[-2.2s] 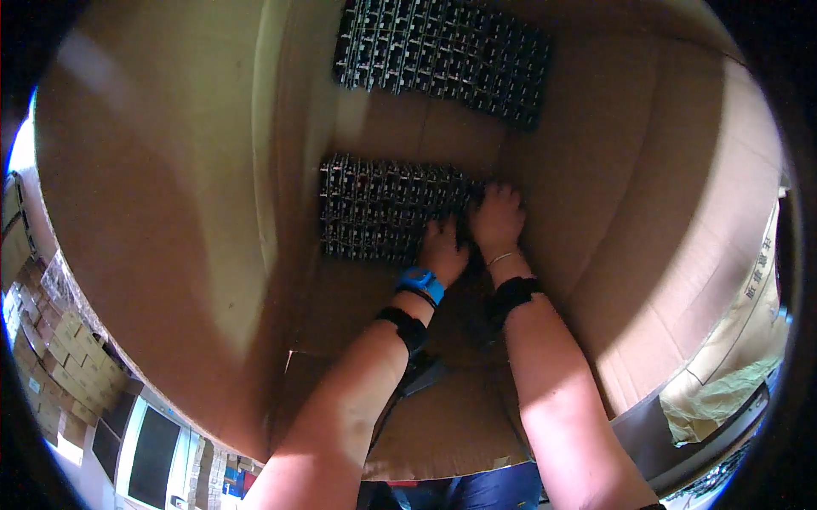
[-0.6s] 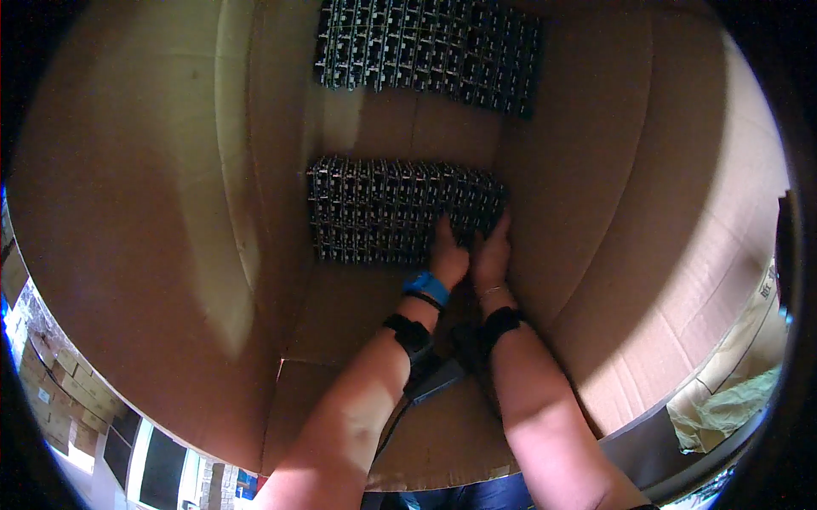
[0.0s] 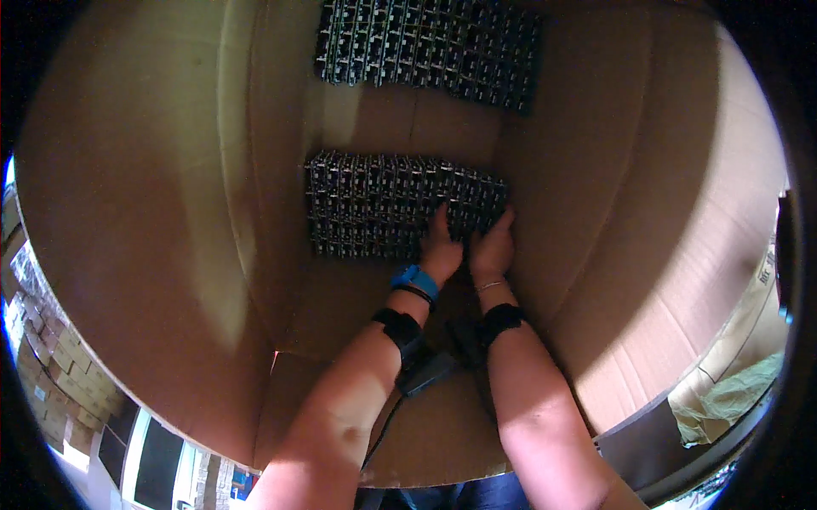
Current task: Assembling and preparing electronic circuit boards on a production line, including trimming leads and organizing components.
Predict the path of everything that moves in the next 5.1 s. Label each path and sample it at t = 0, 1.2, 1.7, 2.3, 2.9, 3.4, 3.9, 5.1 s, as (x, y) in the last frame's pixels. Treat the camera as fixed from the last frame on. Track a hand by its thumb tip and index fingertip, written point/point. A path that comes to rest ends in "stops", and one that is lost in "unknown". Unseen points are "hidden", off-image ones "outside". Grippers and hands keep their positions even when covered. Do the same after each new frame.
stack of green circuit board panels: (476, 209) (510, 193) (578, 453) hidden outside outside outside outside
left hand: (458, 239)/(442, 201) (519, 251)/(455, 206) unknown
right hand: (474, 232)/(504, 205) (526, 246)/(572, 207) (581, 411)/(621, 322) outside outside outside outside/(497, 509) (694, 482)/(708, 472)

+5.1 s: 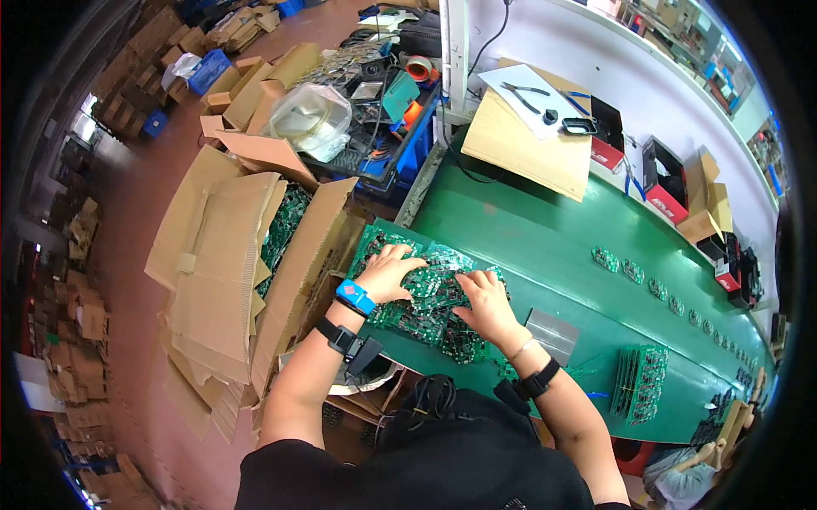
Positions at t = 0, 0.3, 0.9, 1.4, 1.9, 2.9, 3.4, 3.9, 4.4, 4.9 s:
small green circuit board: hidden hidden (399, 262) (436, 256) (529, 219) (526, 233) (540, 233) stops
small green circuit board: hidden hidden (452, 294) (514, 294) (586, 233) (567, 258) (586, 254) stops
small green circuit board: hidden hidden hidden hidden hidden hidden (499, 283) (494, 287) (501, 289) (516, 232)
left hand: (406, 298)/(423, 263) (405, 295)/(418, 267) (406, 289)/(411, 258) (442, 276)/(445, 243) (522, 232)/(530, 207) (514, 242)/(523, 222) (460, 272)/(457, 262) (487, 266)/(482, 262) (496, 262)/(491, 261) (505, 248)/(514, 223)
right hand: (457, 308)/(458, 281) (449, 311)/(450, 281) (444, 314)/(443, 284) (519, 307)/(508, 279) (587, 230)/(582, 218) (582, 262)/(587, 256) (522, 300)/(521, 298) (492, 281)/(487, 271) (492, 285)/(492, 281) (537, 249)/(536, 246)

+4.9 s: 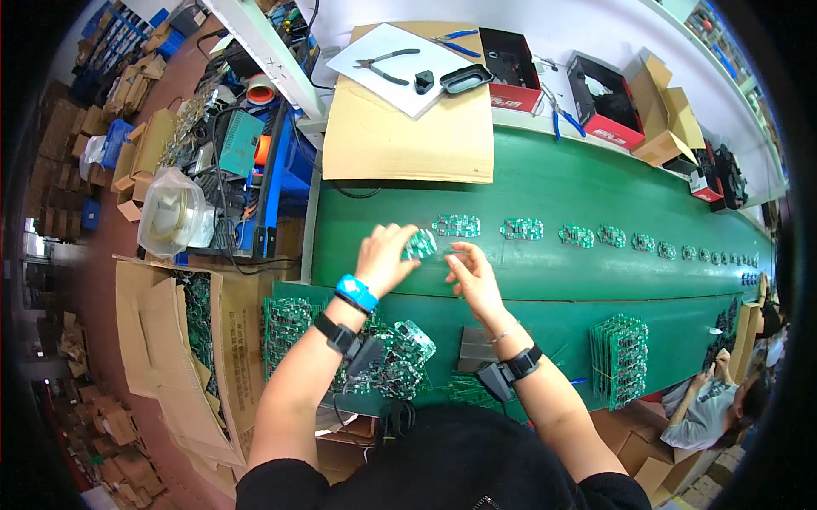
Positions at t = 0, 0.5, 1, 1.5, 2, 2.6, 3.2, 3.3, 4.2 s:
stack of green circuit board panels: (619, 360) (619, 360) (619, 360) (611, 344) (608, 337) (608, 354) (603, 352) (602, 349) (607, 358)
small green circuit board: (420, 244) (396, 225) (421, 230) stops
blue-handled cutting pliers: (556, 397) (556, 397) (556, 397) (556, 397) (556, 397) (551, 406) (608, 403) (604, 404) (573, 375)
left hand: (414, 264)/(415, 232) (393, 244)/(398, 210) (414, 298)/(419, 270) (465, 377)/(471, 364) unknown
right hand: (451, 256)/(451, 248) (504, 308)/(500, 307) (577, 346)/(576, 344) (602, 374)/(645, 341) (600, 364)/(639, 337) (543, 418)/(559, 397) (594, 404)/(595, 391) (590, 406)/(591, 392) (564, 384)/(549, 357)

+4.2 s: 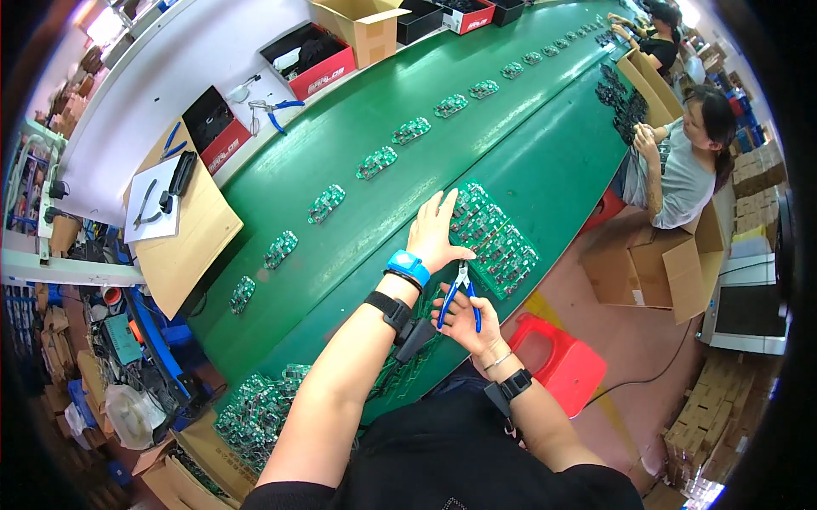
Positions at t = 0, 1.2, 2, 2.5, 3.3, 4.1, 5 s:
blue-handled cutting pliers: (461, 288) (470, 312) (451, 294) stops
yellow rubber band: hidden (468, 265) hidden hidden (373, 374) (395, 375) (391, 376)
bunch of thin green board offcut strips: (406, 370) (406, 370) (393, 363) (390, 377) (401, 405) (411, 409) (397, 417)
left hand: (468, 255)/(452, 187) (460, 279)/(452, 275) (407, 384)/(415, 384) (425, 380)/(429, 371) (396, 394)/(396, 374) (406, 399)/(416, 377) (392, 399)/(397, 379)
right hand: (472, 297)/(441, 286) (469, 328)/(469, 307) (432, 354)/(407, 320) (421, 360)/(394, 349) (421, 386)/(390, 383) (432, 383)/(408, 393) (420, 383)/(395, 392)

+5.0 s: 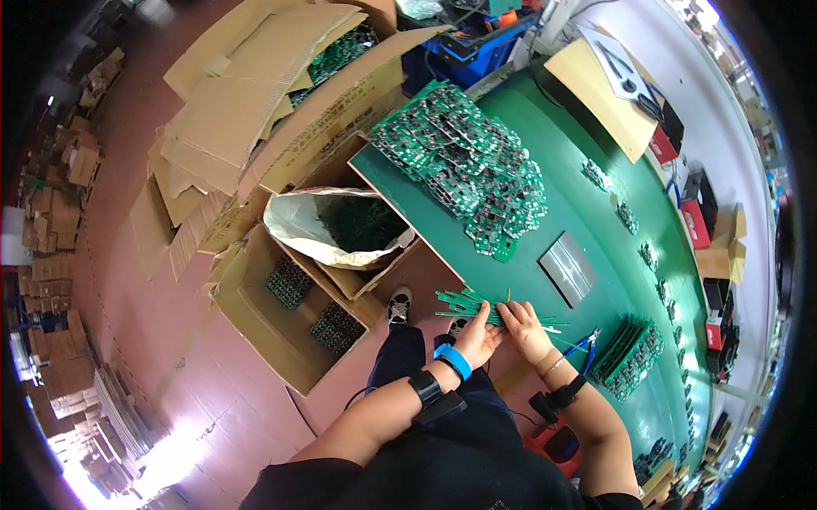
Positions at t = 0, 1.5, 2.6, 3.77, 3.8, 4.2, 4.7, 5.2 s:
left hand: (484, 300)/(496, 302) (352, 268)/(361, 275) (493, 328)/(503, 345) (367, 233)/(380, 245) (371, 236)/(390, 252) (409, 289)/(410, 277) (383, 287)/(389, 284) (373, 295)/(378, 291)
right hand: (507, 327)/(498, 303) (525, 342)/(540, 326) (490, 361)/(496, 353) (526, 368)/(533, 362) (527, 367)/(532, 362) (530, 386)/(529, 391) (565, 390)/(568, 391) (514, 357)/(515, 356)

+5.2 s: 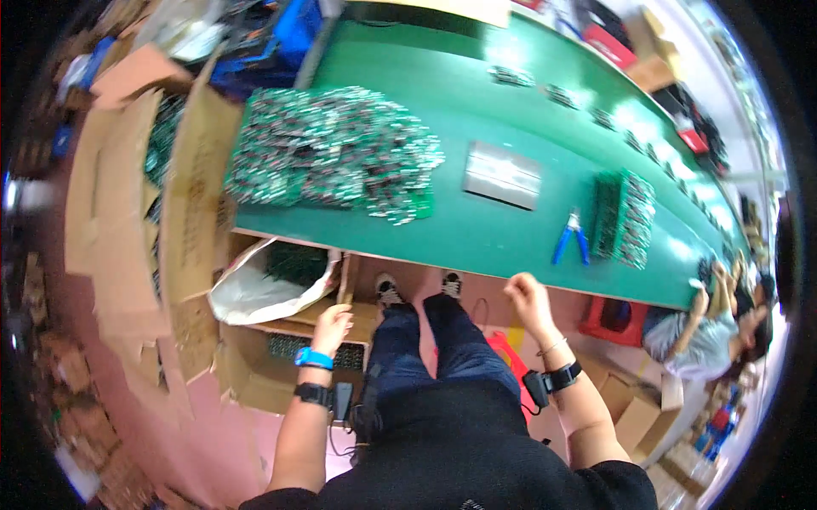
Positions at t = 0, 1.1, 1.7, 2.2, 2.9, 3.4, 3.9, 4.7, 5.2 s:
red plastic stool: (508, 363) (458, 350) (485, 383) (476, 389) (477, 351) (465, 323) (453, 295) stops
left hand: (347, 314)/(349, 306) (398, 330)/(400, 323) (444, 369)/(437, 369) (440, 362)/(432, 363) (388, 324)/(377, 309) (357, 285)/(351, 273) (410, 260)/(400, 244) (422, 271)/(433, 253) (422, 217)/(423, 207)
right hand: (509, 288)/(511, 286) (491, 345)/(492, 340) (497, 372)/(499, 372) (471, 376)/(471, 373) (452, 274)/(452, 274) (444, 301)/(442, 307) (546, 323)/(543, 323) (497, 221)/(489, 209) (361, 138)/(350, 87)

